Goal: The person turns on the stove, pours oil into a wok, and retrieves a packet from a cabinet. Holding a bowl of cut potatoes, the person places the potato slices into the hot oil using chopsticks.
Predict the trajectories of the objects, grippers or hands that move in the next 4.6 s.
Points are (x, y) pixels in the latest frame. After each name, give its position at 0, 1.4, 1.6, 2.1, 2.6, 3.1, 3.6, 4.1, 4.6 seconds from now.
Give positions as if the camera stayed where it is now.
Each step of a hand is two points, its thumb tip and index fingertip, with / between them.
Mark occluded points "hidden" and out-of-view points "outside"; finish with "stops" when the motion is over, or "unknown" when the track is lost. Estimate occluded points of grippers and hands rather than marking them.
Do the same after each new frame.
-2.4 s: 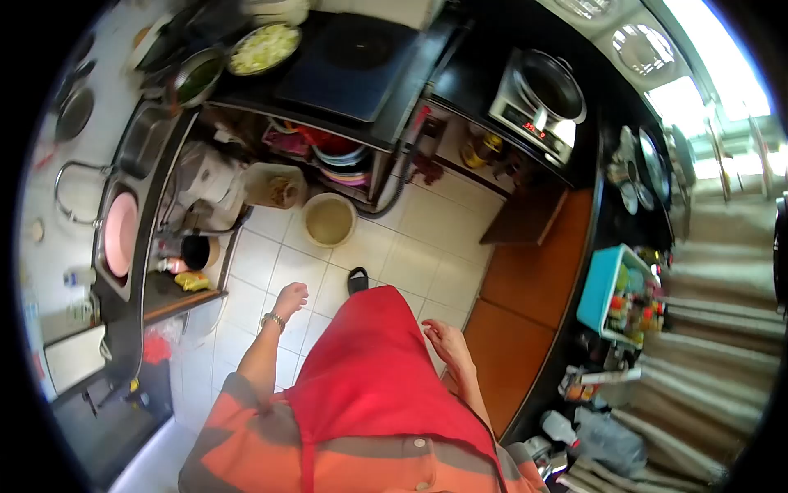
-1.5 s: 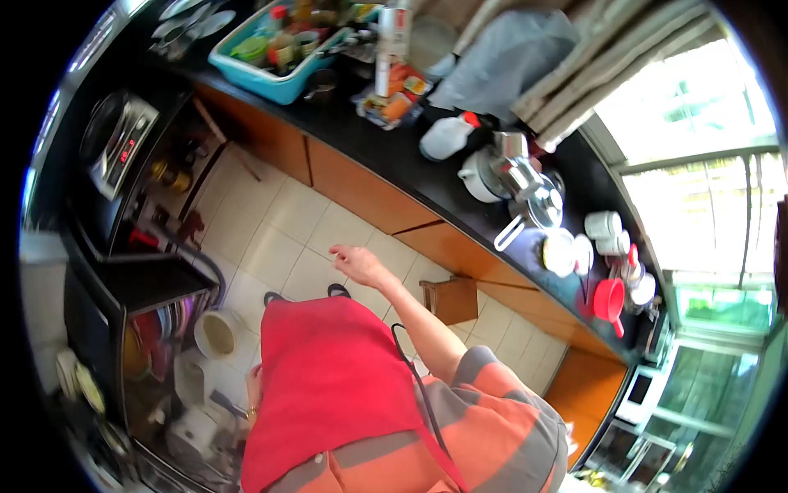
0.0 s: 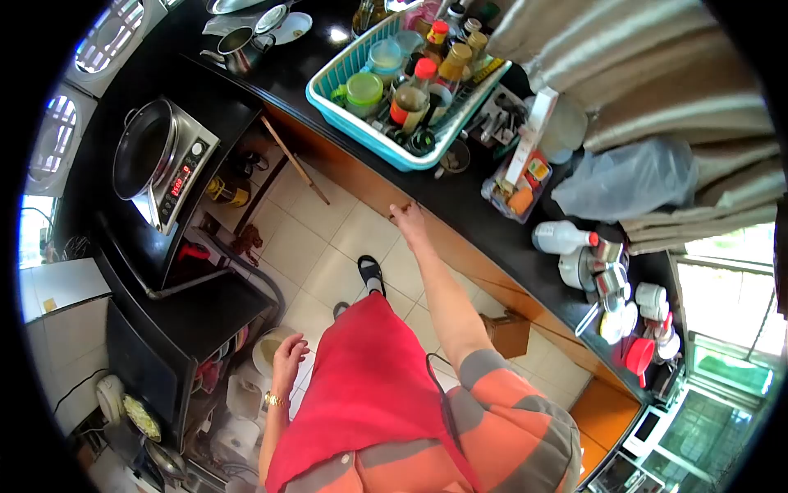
wooden cabinet door: (345, 170) (285, 197) (287, 195) (295, 198) (305, 201) (311, 208) (300, 201) stops
large yellow and red bag: hidden (403, 171) (397, 173) (405, 173) (403, 170) (399, 173) (392, 192) (392, 197) (404, 243)
left hand: (302, 345)/(304, 338) (289, 275)/(282, 265) (286, 275)/(280, 266) (286, 273)/(281, 265) (293, 274)/(286, 262) (291, 276)/(284, 263) (325, 254)/(313, 236) (376, 202)/(379, 197) (418, 178)/(419, 168)
right hand: (393, 205)/(403, 199) (407, 175)/(415, 185) (406, 172)/(416, 184) (405, 175)/(413, 181) (408, 168)/(409, 177) (407, 173)/(410, 177) (395, 203)/(403, 202) (402, 216)/(407, 212) (407, 265)/(410, 261)

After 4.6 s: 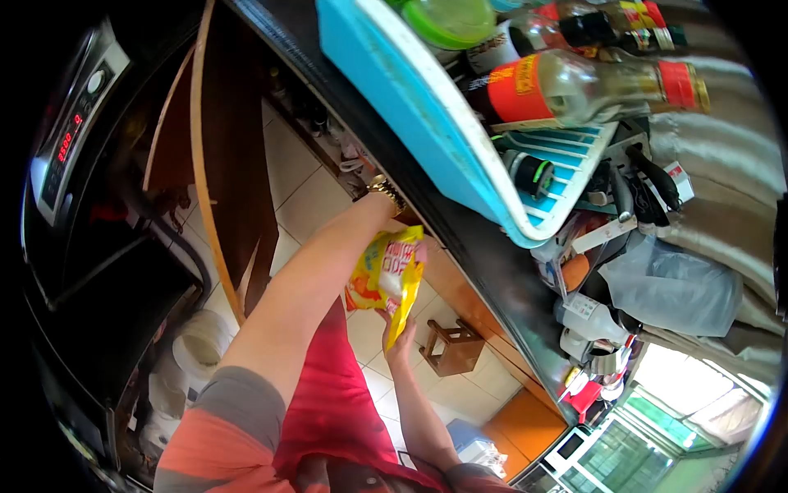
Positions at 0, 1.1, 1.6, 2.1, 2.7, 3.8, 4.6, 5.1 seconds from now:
large yellow and red bag: (387, 274) (382, 284) (378, 284) (378, 283) (383, 285) (369, 286) (371, 280) (362, 244)
small yellow packet with green logo: hidden hidden hidden hidden hidden hidden (346, 191) (265, 239)
left hand: (434, 185)/(437, 168) (422, 177)/(423, 164) (418, 171)/(419, 159) (412, 168)/(414, 157) (409, 154)/(411, 143) (438, 156)/(442, 145) (328, 209)/(330, 191) (250, 247)/(254, 238)
right hand: (387, 308)/(389, 299) (383, 325)/(388, 306) (376, 326)/(387, 303) (376, 324)/(386, 304) (379, 326)/(390, 306) (372, 328)/(375, 313) (380, 316)/(379, 313) (368, 274)/(374, 262)

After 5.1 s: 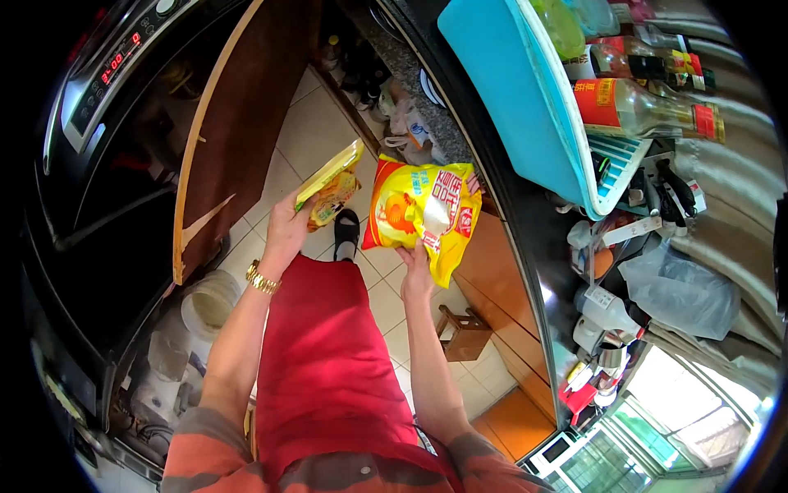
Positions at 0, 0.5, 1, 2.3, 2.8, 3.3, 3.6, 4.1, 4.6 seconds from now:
large yellow and red bag: (424, 210) (440, 180) (439, 176) (457, 148) (518, 227) hidden hidden hidden hidden
small yellow packet with green logo: (330, 191) (310, 247) (318, 271) (313, 265) (395, 362) (513, 447) (539, 464) (565, 451) (583, 416)
left hand: (314, 197)/(317, 189) (293, 262)/(296, 249) (297, 288)/(306, 273) (295, 279)/(299, 268) (393, 375)/(394, 351) (493, 469)/(501, 442) (527, 473)/(534, 460) (564, 454)/(564, 442) (587, 416)/(580, 409)
right hand: (418, 242)/(423, 231) (444, 207)/(446, 202) (450, 204)/(453, 198) (464, 165)/(471, 166) (400, 375)/(401, 334) (509, 456)/(513, 444) (537, 471)/(542, 462) (574, 452)/(577, 447) (591, 417)/(592, 412)

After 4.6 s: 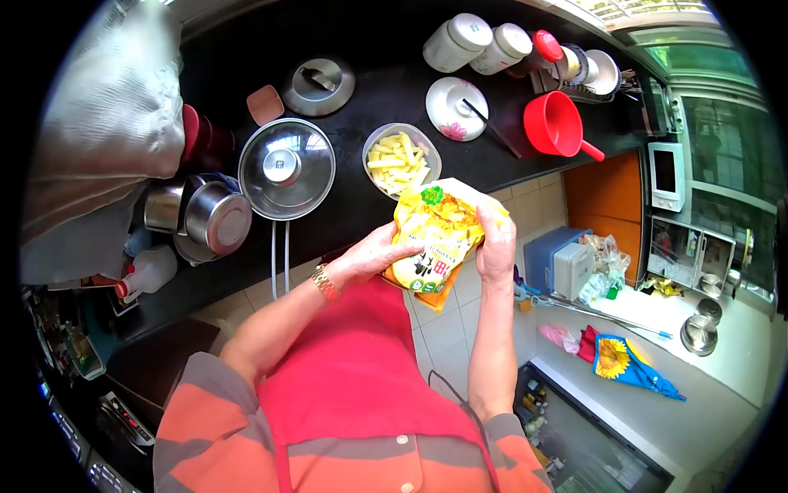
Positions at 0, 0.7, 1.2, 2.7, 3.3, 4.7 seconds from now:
small yellow packet with green logo: (437, 239) (436, 212) (439, 208) (430, 196) (430, 196) (438, 216)
left hand: (425, 244)/(428, 228) (420, 206)/(429, 206) (428, 215)/(433, 217) (427, 201)/(431, 198) (428, 200)/(430, 194) (417, 199)/(436, 217)
right hand: (479, 208)/(472, 195) (464, 171)/(458, 167) (463, 173)/(456, 168) (446, 166)/(441, 162) (441, 169)/(437, 164) (454, 189)/(449, 185)

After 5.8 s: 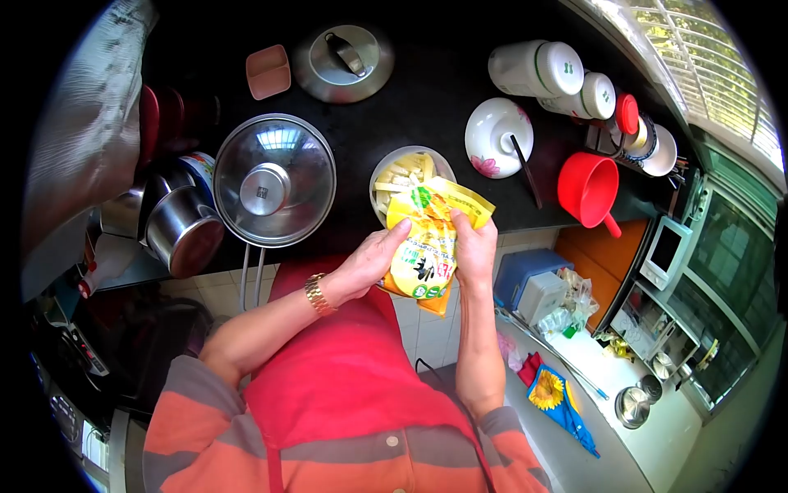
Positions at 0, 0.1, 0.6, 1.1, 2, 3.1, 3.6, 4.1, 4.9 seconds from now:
small yellow packet with green logo: (431, 242) (434, 246) (447, 260) (438, 257) (437, 267) (450, 276) (450, 373) (381, 429) (188, 437)
left hand: (407, 220)/(426, 236) (415, 222)/(433, 238) (434, 237)/(444, 255) (419, 236)/(432, 254) (427, 245)/(435, 266) (416, 304)/(423, 265) (422, 387)/(432, 372) (369, 440)/(366, 432) (200, 449)/(183, 431)
right hand: (454, 210)/(452, 200) (459, 215)/(457, 206) (473, 233)/(472, 222) (460, 230)/(457, 219) (462, 245)/(460, 233) (485, 275)/(490, 256) (487, 368)/(491, 356) (412, 420)/(409, 415) (191, 439)/(178, 428)

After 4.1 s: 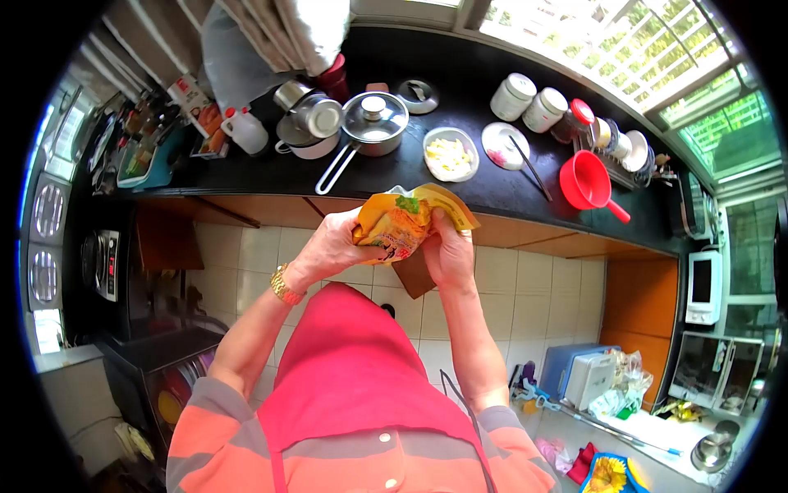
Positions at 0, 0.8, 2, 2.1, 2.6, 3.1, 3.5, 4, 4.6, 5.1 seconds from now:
wooden cabinet door: (215, 212) (215, 212) (180, 207) (182, 208) (163, 234) (158, 252) (160, 260) stops
large yellow and red bag: hidden hidden hidden hidden (183, 193) (183, 193) (183, 193) (183, 193) (205, 185) (198, 186)
small yellow packet with green logo: (404, 223) (177, 267) (207, 222) (211, 223) (200, 237) (183, 213) (186, 216) (196, 214) (195, 210) (192, 202)
left hand: (385, 255)/(388, 221) (172, 294)/(175, 270) (182, 202)/(194, 200) (187, 206)/(196, 202) (160, 260)/(169, 259) (148, 284)/(159, 285) (169, 286)/(173, 285) (180, 204)/(180, 196) (198, 192)/(199, 184) (192, 196)/(193, 182)
right hand: (436, 211)/(434, 195) (182, 259)/(184, 238) (206, 221)/(213, 223) (210, 223)/(217, 224) (197, 229)/(205, 225) (179, 206)/(185, 203) (183, 210)/(189, 207) (192, 216)/(199, 215) (190, 212)/(200, 209) (187, 200)/(197, 196)

